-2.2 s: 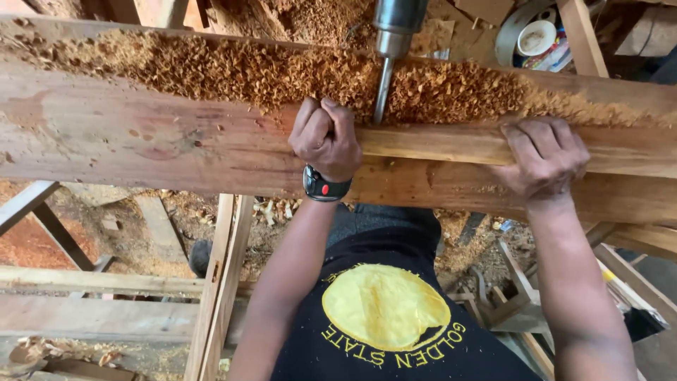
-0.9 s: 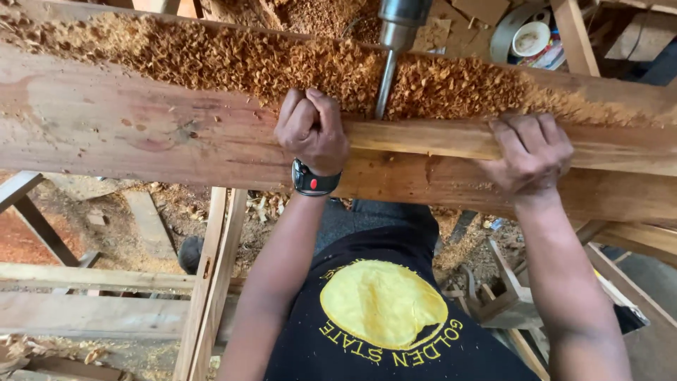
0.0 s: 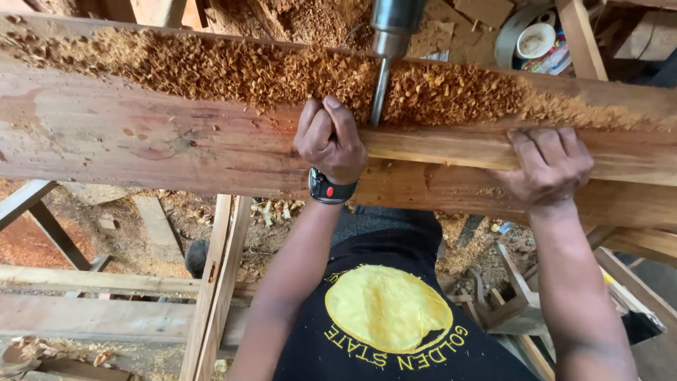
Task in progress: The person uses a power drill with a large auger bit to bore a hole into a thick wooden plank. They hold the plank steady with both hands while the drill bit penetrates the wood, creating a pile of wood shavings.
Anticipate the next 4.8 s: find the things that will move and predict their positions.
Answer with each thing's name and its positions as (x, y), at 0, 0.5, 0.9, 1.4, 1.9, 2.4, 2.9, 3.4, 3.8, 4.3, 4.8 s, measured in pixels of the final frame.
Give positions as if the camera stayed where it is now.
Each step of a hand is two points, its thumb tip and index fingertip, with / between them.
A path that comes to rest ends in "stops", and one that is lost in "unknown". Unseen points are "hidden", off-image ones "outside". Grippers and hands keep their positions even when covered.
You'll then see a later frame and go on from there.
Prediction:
long light wooden plank: (495, 149) (487, 151) (488, 156) (486, 152) (480, 154) (496, 154) stops
left hand: (326, 99)/(338, 133) (323, 103)/(336, 137) (328, 103)/(337, 139) (322, 95)/(333, 130) (301, 98)/(319, 126) (329, 102)/(343, 134) (330, 115)/(334, 150) (332, 109)/(340, 144) (333, 97)/(340, 134) (333, 113)/(344, 143) (338, 98)/(347, 135)
right hand: (476, 161)/(516, 132) (469, 167)/(509, 136) (469, 174)/(509, 139) (466, 168)/(505, 135) (457, 168)/(495, 134) (474, 168)/(515, 134) (479, 156)/(509, 140) (476, 168)/(513, 140) (476, 162)/(516, 136) (483, 172)/(517, 140) (479, 170)/(520, 133)

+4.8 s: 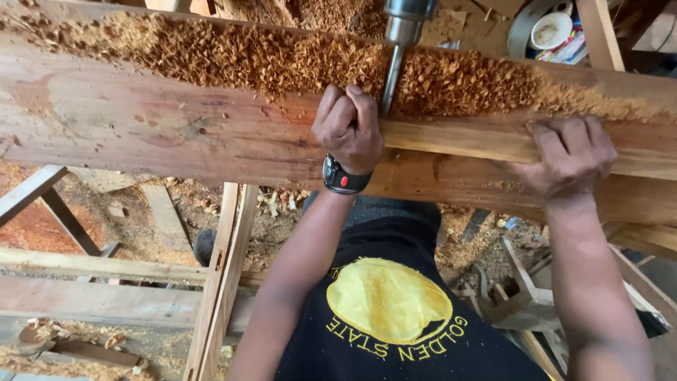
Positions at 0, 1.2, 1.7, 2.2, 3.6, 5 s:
long light wooden plank: (508, 144) (492, 139) (500, 140) (494, 140) (478, 137) (483, 185)
left hand: (351, 85)/(359, 123) (305, 84)/(324, 113) (342, 84)/(351, 113) (308, 82)/(275, 150) (292, 73)/(311, 115) (239, 116)/(249, 144)
right hand: (490, 161)/(534, 123) (473, 149)/(497, 123) (481, 161)/(522, 125) (462, 153)/(503, 116) (455, 143)/(488, 125) (510, 185)/(537, 158)

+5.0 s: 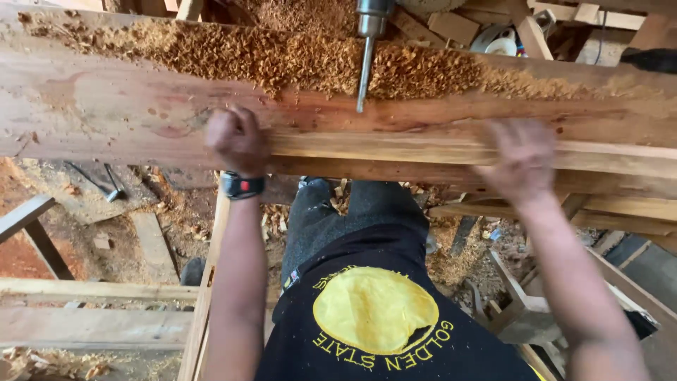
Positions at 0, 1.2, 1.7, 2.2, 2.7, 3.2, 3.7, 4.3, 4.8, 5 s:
long light wooden plank: (444, 150) (369, 125) (359, 119) (360, 121) (357, 120) (354, 116) (353, 113) (354, 107) (359, 104) (360, 115)
left hand: (235, 104)/(243, 130) (274, 124)/(285, 98) (270, 107)/(279, 95) (277, 114)/(285, 99) (274, 103)/(283, 97) (270, 101)/(283, 96) (272, 99)/(282, 91) (265, 84)/(279, 84) (277, 89)/(282, 78) (272, 100)/(280, 93)
right hand: (469, 155)/(485, 125) (451, 132)/(463, 121) (441, 141)/(469, 106) (448, 140)/(471, 107) (445, 140)/(472, 107) (446, 139)/(472, 106) (449, 134)/(477, 103) (444, 130)/(477, 96) (443, 124)/(487, 99) (446, 114)/(484, 116)

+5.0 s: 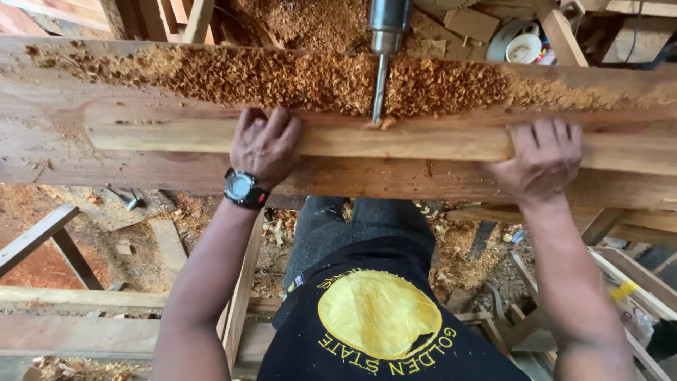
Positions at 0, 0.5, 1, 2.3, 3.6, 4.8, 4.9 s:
long light wooden plank: (381, 141) (377, 146) (372, 145) (364, 132) (363, 146) (364, 133) (366, 133)
left hand: (288, 128)/(296, 121) (279, 132)/(287, 125) (278, 128)/(283, 125) (274, 112)/(288, 114) (276, 128)/(287, 124) (268, 114)/(283, 113) (268, 112)/(284, 113)
right hand: (474, 137)/(516, 138) (475, 168)/(510, 133) (475, 170)/(508, 132) (484, 156)/(512, 120) (467, 171)/(498, 131) (472, 158)/(503, 117) (472, 158)/(504, 117)

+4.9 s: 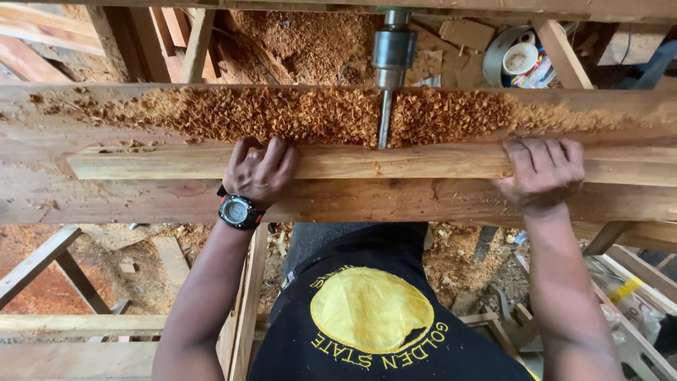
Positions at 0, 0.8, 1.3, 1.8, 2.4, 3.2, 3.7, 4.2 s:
long light wooden plank: (373, 163) (377, 181) (371, 174) (362, 170) (354, 164) (371, 184) (365, 179) (363, 174)
left hand: (275, 147)/(290, 146) (284, 168)/(289, 164) (278, 155)/(287, 151) (269, 151)/(285, 153) (266, 150)/(281, 151) (269, 173)/(278, 170) (264, 174)/(271, 164) (259, 169)/(270, 164)
right hand: (482, 185)/(511, 141) (474, 201)/(499, 159) (469, 194)/(498, 152) (474, 195)/(498, 151) (477, 189)/(504, 147) (464, 190)/(498, 163) (475, 201)/(506, 162) (475, 196)/(506, 155)

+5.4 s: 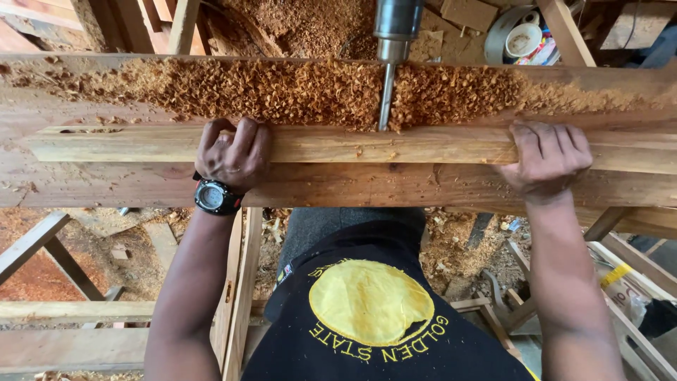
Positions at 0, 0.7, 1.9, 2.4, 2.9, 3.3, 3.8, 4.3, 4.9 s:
long light wooden plank: (357, 145) (368, 148) (356, 154) (352, 152) (351, 149) (348, 144) (346, 141) (359, 160) (355, 155)
left hand: (243, 132)/(260, 134) (261, 136)/(267, 127) (246, 142)/(251, 139) (237, 138)/(248, 141) (236, 130)/(249, 134) (239, 127)/(247, 131) (242, 118)/(250, 124) (274, 166)/(258, 142) (264, 146)/(274, 137)
right hand: (486, 170)/(516, 126) (483, 137)/(513, 133) (469, 168)/(511, 133) (478, 172)/(510, 132) (481, 175)/(512, 131) (482, 159)/(515, 126) (479, 148)/(515, 119) (468, 178)/(504, 140) (497, 135)/(504, 132)

